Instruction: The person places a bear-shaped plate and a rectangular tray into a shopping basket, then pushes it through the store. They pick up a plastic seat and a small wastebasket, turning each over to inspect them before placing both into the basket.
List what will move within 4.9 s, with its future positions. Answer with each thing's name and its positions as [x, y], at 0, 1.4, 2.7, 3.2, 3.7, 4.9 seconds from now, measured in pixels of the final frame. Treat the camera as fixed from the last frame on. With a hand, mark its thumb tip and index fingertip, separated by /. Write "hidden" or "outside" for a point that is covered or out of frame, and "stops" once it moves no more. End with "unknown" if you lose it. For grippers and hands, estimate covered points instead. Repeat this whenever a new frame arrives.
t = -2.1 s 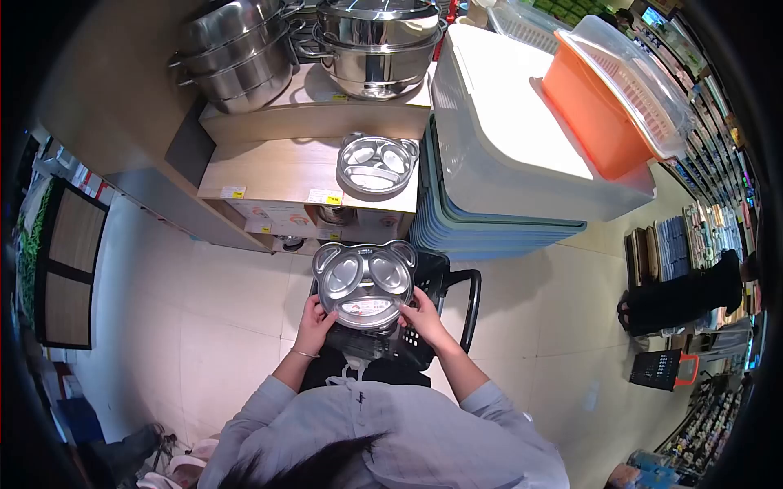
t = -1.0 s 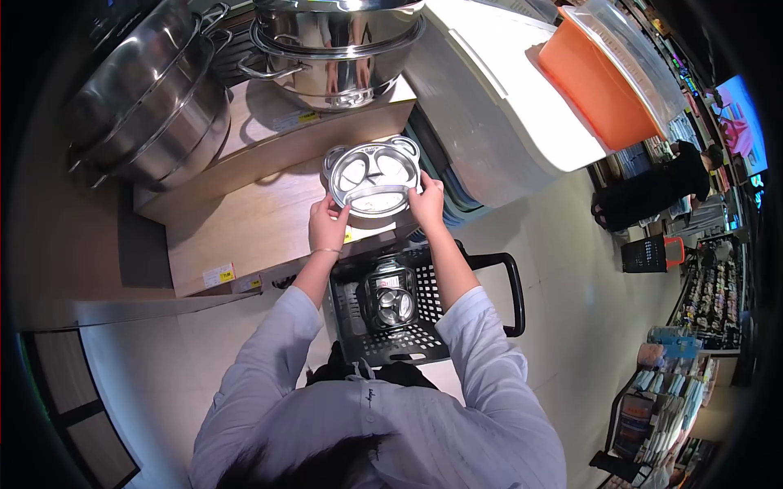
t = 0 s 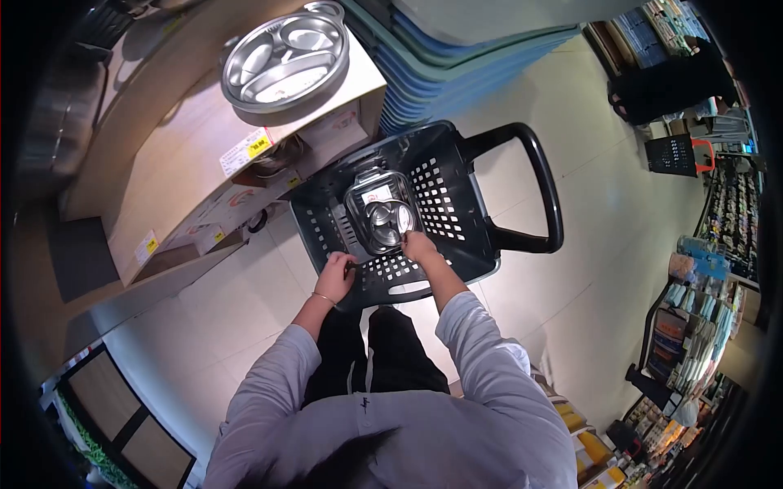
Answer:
bear-shaped steel plate: [390, 222] [379, 275] [276, 50] [278, 58] stops
left hand: [352, 271]/[354, 260] [340, 305]/[331, 286] [239, 100]/[218, 83] [241, 103]/[214, 86] [249, 159]/[257, 155] [352, 214]/[343, 210]
right hand: [403, 243]/[406, 240] [427, 270]/[434, 257] [335, 25]/[343, 14] [339, 40]/[345, 17] [394, 174]/[397, 170] [403, 181]/[408, 173]

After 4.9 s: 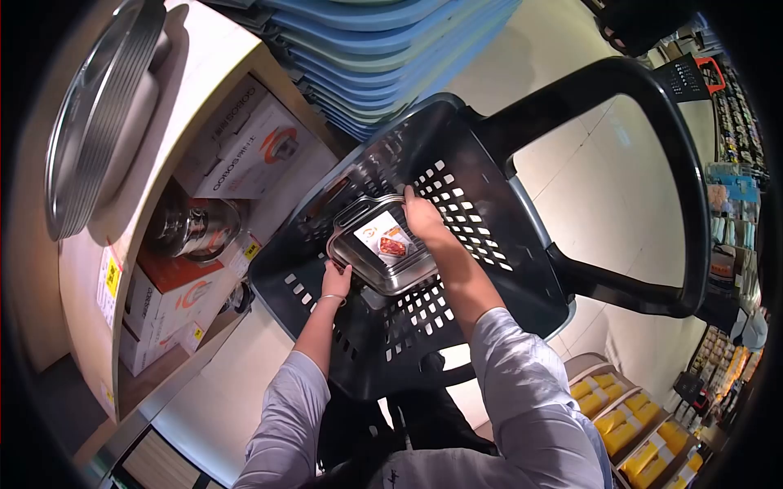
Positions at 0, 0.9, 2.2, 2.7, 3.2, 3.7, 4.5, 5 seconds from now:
rectangular steel tray with label: [385, 242] [396, 433] hidden outside [130, 480] [78, 394] [76, 358] [75, 360]
left hand: [349, 265]/[336, 261] [354, 478]/[335, 448] outside outside outside [108, 449]/[106, 432] [98, 419]/[101, 404] [95, 415]/[100, 400]
right hand: [404, 204]/[408, 191] [554, 418]/[567, 406] unknown

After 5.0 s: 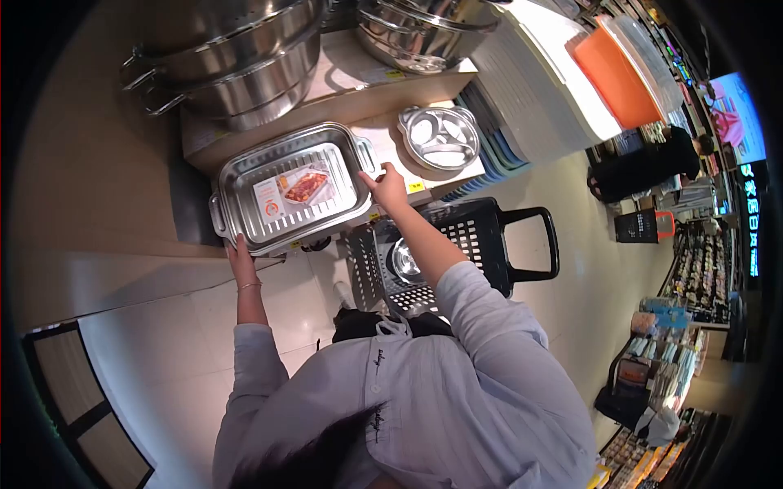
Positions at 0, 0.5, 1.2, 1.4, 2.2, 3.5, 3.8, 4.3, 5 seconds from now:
black wheeled shopping basket: [426, 259] [428, 255] [391, 255] [376, 264] [302, 316] [200, 345] [179, 348] [155, 343] [138, 321]
left hand: [237, 233]/[239, 229] [302, 287]/[292, 280] [543, 297]/[531, 277] [528, 296]/[512, 282] [410, 354]/[388, 347] [201, 403]/[200, 403] [169, 400]/[170, 403] [134, 404]/[134, 403] [101, 387]/[101, 389]
right hand: [361, 178]/[380, 169] [548, 223]/[563, 215] [519, 244]/[515, 231] [495, 245]/[497, 237] [370, 326]/[361, 305] [192, 386]/[191, 381] [161, 384]/[160, 379] [131, 389]/[130, 384] [101, 386]/[106, 379]

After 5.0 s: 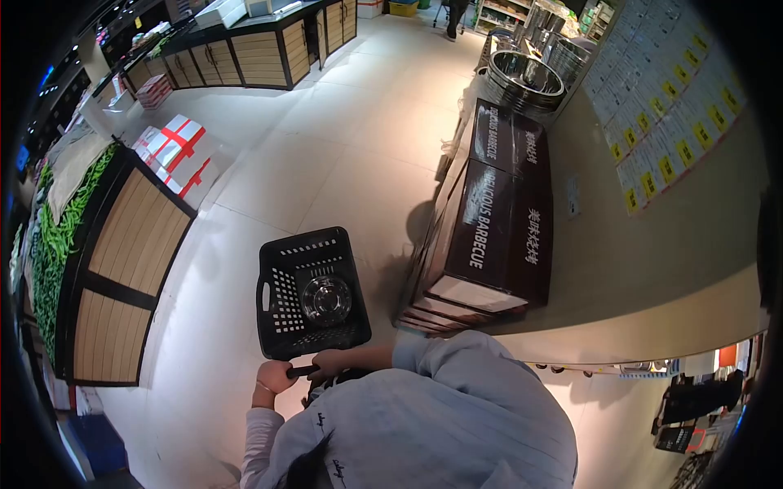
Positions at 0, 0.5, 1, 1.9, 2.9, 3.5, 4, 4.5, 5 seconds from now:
black wheeled shopping basket: [313, 293] [320, 235] [334, 199] [370, 151] [386, 133] [402, 116] [410, 123] [384, 176] [384, 176]
nested steel bowls: [327, 301] [327, 301] [327, 301] [327, 301] [327, 301] [327, 301] [327, 301] [404, 162] [395, 177]
left hand: [296, 375]/[288, 374] [279, 286]/[275, 285] [289, 230]/[287, 229] [344, 163]/[340, 164] [367, 136]/[376, 140] [385, 115]/[392, 118] [389, 100]/[393, 113] [404, 152]/[402, 152] [392, 167]/[394, 168]
right hand: [310, 381]/[323, 375] [294, 304]/[301, 300] [305, 243]/[310, 243] [356, 172]/[360, 173] [391, 142]/[387, 140] [405, 126]/[403, 125] [413, 100]/[420, 103] [397, 167]/[399, 175] [395, 181]/[401, 191]

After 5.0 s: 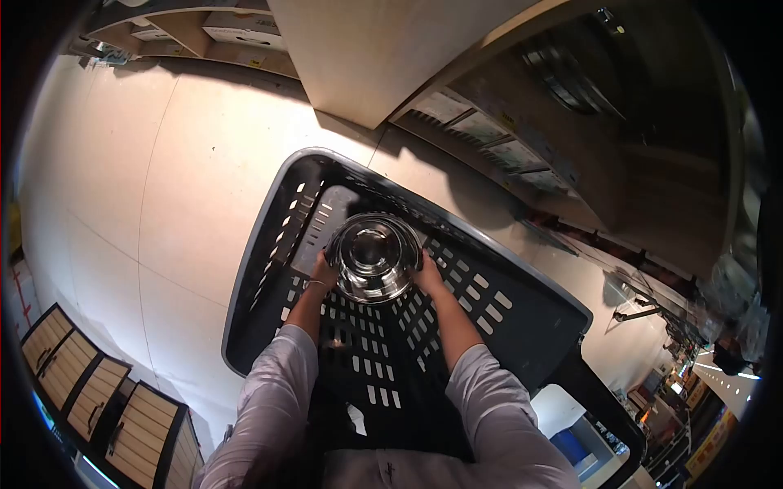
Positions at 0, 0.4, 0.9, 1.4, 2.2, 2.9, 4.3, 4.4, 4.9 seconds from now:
nested steel bowls: [373, 257] [372, 265] [370, 265] [384, 324] outside outside hidden hidden hidden
left hand: [337, 262]/[327, 250] [323, 274]/[316, 261] [322, 276]/[313, 268] [309, 339]/[299, 328] outside outside unknown
right hand: [407, 267]/[422, 246] [411, 269]/[426, 250] [407, 265]/[419, 251] [443, 326]/[454, 308] outside outside unknown

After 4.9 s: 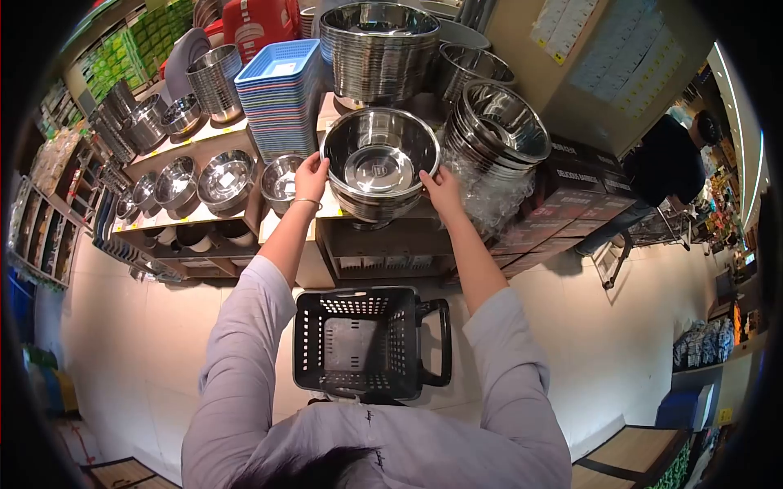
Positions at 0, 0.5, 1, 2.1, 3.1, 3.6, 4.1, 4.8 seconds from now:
black wheeled shopping basket: [358, 342] [358, 342] [358, 342] [309, 345] [236, 348] [206, 342] [184, 334] [151, 325]
left hand: [327, 158]/[323, 152] [342, 181]/[319, 168] [370, 277]/[371, 282] [382, 363]/[374, 349] [249, 383]/[242, 364] [199, 380]/[191, 363] [158, 355]/[161, 357] [117, 331]/[120, 335]
right hand: [421, 172]/[423, 167] [415, 184]/[432, 170] [445, 287]/[452, 276] [354, 318]/[359, 293] [221, 354]/[220, 322] [195, 361]/[179, 341] [164, 344]/[163, 330] [125, 314]/[125, 309]

